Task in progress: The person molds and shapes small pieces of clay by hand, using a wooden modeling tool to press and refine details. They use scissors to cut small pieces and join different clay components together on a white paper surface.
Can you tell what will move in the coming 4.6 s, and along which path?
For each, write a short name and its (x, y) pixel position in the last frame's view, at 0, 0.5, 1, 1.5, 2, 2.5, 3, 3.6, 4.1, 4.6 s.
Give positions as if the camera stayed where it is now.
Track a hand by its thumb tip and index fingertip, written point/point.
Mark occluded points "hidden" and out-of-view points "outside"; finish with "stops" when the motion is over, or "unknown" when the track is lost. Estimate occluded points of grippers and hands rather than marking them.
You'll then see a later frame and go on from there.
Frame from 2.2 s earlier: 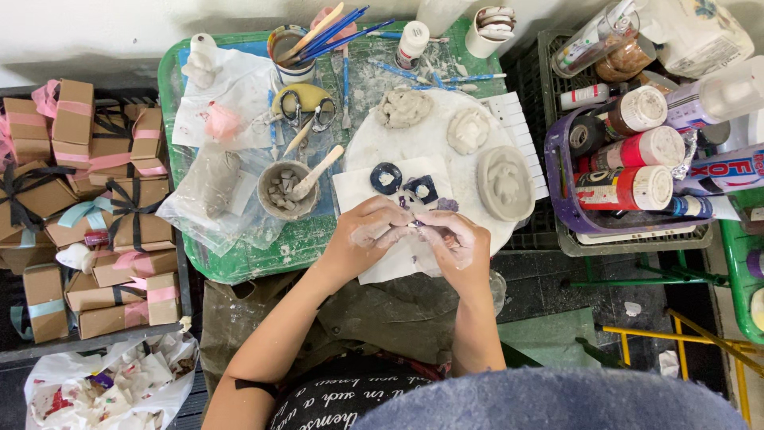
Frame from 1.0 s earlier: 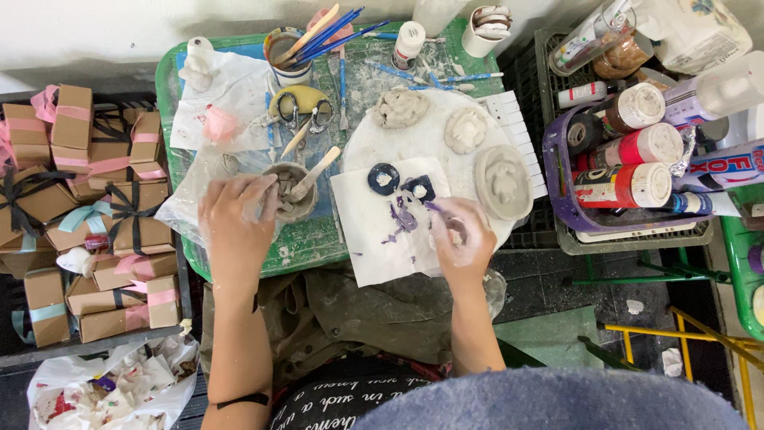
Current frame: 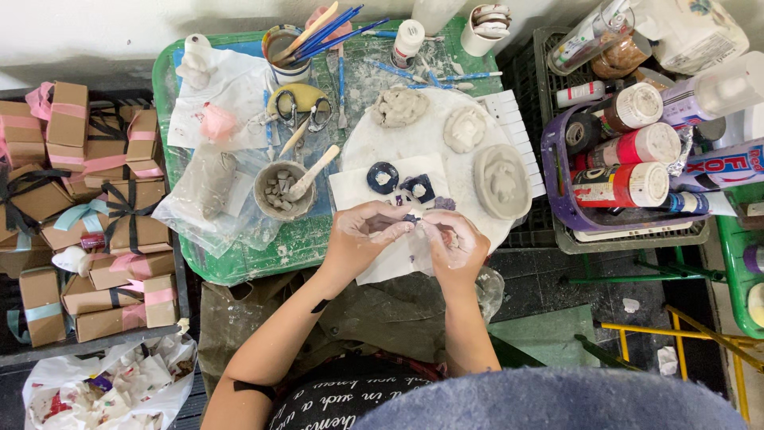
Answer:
small purple and white clay bit: (412, 216) (413, 219) (406, 222) (392, 209) (403, 217) (407, 219) (403, 215) (341, 214) hidden hidden
left hand: (407, 229)/(408, 211) (403, 229)/(404, 214) (399, 233)/(407, 211) (391, 218)/(391, 197) (396, 228)/(399, 213) (398, 229)/(404, 213) (396, 223)/(400, 205) (334, 216)/(337, 204) (267, 186)/(263, 166) (318, 201)/(316, 187)
right hand: (429, 225)/(430, 218) (419, 227)/(423, 218) (417, 227)/(424, 223) (423, 219)/(432, 210) (413, 230)/(413, 219) (422, 219)/(421, 210) (404, 229)/(409, 208) (350, 215)/(348, 210) (291, 181)/(272, 155) (418, 203)/(421, 180)

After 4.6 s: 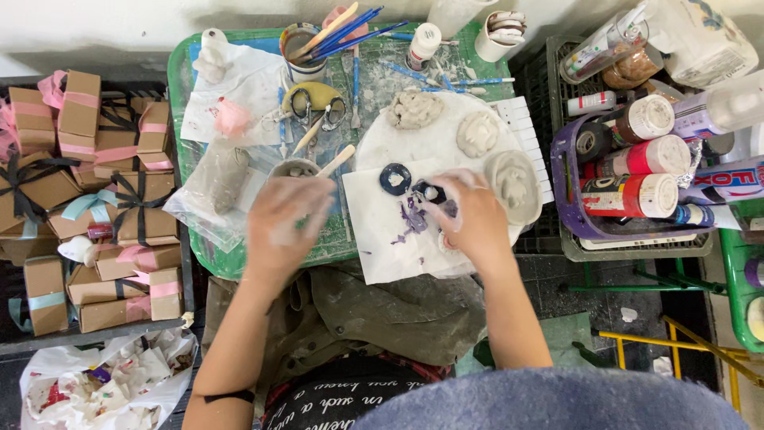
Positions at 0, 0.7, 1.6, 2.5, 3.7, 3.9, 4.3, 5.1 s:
square navy and white clay piece: (430, 192) (426, 209) (427, 212) (427, 212) (426, 212) (430, 194) (422, 192) (420, 189)
left hand: (327, 201)/(326, 188) (409, 222)/(416, 204) (410, 229)/(409, 205) (405, 222)/(401, 198) (408, 219)/(412, 199) (398, 209)/(408, 190) (396, 213)/(402, 192) (397, 219)/(403, 198)
right hand: (426, 205)/(430, 182) (436, 222)/(428, 202) (430, 221)/(429, 196) (432, 223)/(442, 194) (433, 223)/(429, 209) (450, 201)/(450, 185) (429, 189)/(425, 175) (425, 223)/(421, 208)

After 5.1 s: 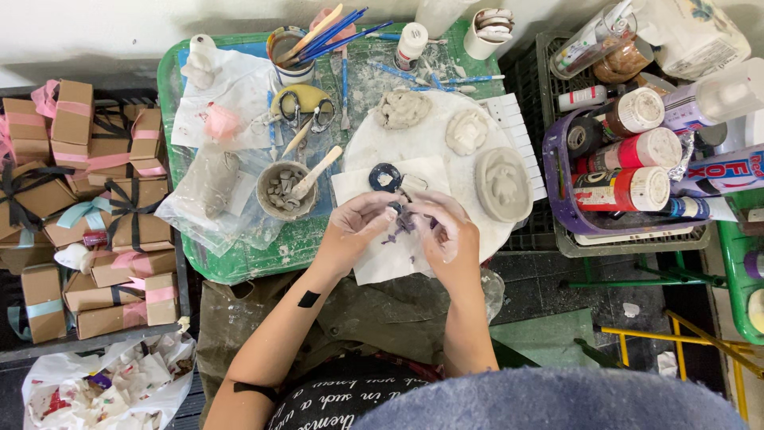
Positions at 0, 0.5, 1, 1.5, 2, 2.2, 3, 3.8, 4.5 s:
small navy and white clay bit: (395, 209) (405, 222) (402, 222) (413, 223) (411, 220) (412, 221) (420, 222) stops
left hand: (390, 220)/(396, 199) (396, 235)/(399, 217) (398, 231)/(398, 212) (402, 239)/(403, 226) (397, 239)/(399, 223) (400, 233)/(399, 223) (410, 233)/(409, 220) (408, 237)/(408, 227) (409, 240)/(409, 215)
right hand: (418, 223)/(413, 208) (418, 230)/(413, 216) (411, 237)/(413, 209) (419, 232)/(418, 212) (420, 233)/(416, 213) (422, 234)/(416, 214) (430, 224)/(423, 211) (420, 236)/(427, 219) (424, 237)/(428, 217)

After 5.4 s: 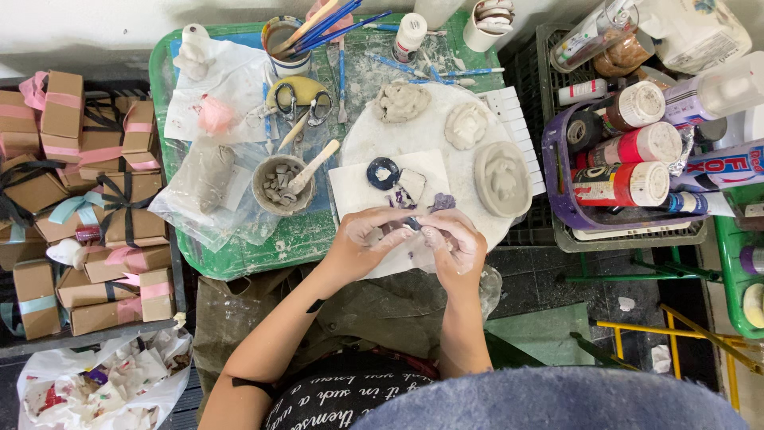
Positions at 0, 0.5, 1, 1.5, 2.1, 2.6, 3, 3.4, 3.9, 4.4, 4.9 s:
metal scissors: (301, 111) (301, 111) (301, 111) (301, 111) (287, 103) (303, 96) (281, 112) (397, 185) (438, 253) (434, 247) (431, 237)
cup of clay scraps with wooden spatula: (283, 185) (283, 185) (283, 185) (283, 185) (284, 195) (285, 202) (289, 196) stops
small navy and white clay bit: (412, 223) (409, 223) (404, 220) (266, 193) hidden hidden hidden (303, 198) (407, 218) (405, 218) (402, 213)
left hand: (407, 237)/(414, 213) (405, 234)/(415, 212) (403, 229)/(409, 210) (271, 189)/(266, 179) (299, 224)/(250, 172) (263, 188)/(227, 158) (231, 174)/(218, 151) (313, 206)/(303, 186) (399, 214)/(403, 213) (397, 216)/(392, 222) (397, 212)/(392, 219)
right hand: (424, 232)/(424, 220) (417, 234)/(421, 217) (416, 229)/(417, 217) (364, 148)/(362, 134) (296, 114)/(277, 109) (319, 85)/(273, 67) (290, 119)/(254, 50) (378, 189)/(380, 157) (438, 269)/(443, 232) (444, 272)/(436, 223) (442, 268)/(439, 224)

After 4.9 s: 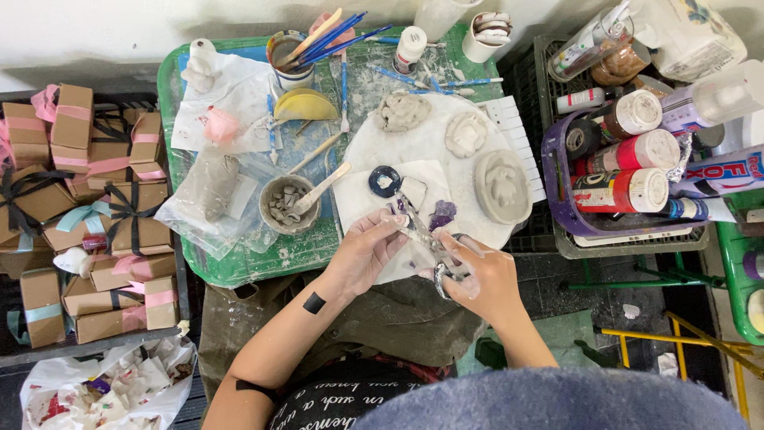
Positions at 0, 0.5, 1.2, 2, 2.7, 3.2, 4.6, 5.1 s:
metal scissors: (431, 245) (451, 246) (432, 223) (447, 210) (342, 280) (304, 254) stops
small navy and white clay bit: (402, 221) (396, 218) (406, 218) (378, 228) (274, 203) (277, 211) stops
left hand: (397, 220)/(392, 227) (390, 216)/(389, 220) (398, 222)/(402, 215) (374, 235)/(383, 215) (281, 217)/(267, 196) (276, 224)/(259, 207) (267, 218)/(268, 208) (270, 218)/(269, 209)
right hand: (442, 275)/(438, 232) (455, 261)/(442, 220) (415, 230)/(432, 209) (435, 215)/(448, 196) (324, 280)/(321, 278) (291, 277)/(294, 265) (283, 275)/(298, 250) (286, 273)/(307, 243)

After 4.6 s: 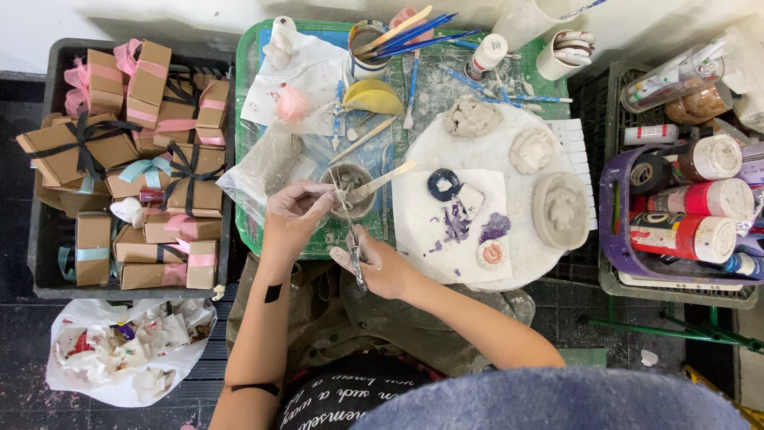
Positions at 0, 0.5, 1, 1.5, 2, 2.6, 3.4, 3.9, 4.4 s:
metal scissors: (352, 236) (353, 236) (385, 208) (383, 196) (385, 193) (377, 194) (379, 181) (372, 177) (371, 176)
right hand: (336, 255)/(349, 234) (338, 254)/(358, 229) (355, 211)/(373, 198) (353, 202)/(379, 201) (354, 198)/(382, 194) (348, 209)/(367, 196) (349, 199)/(367, 194) stops

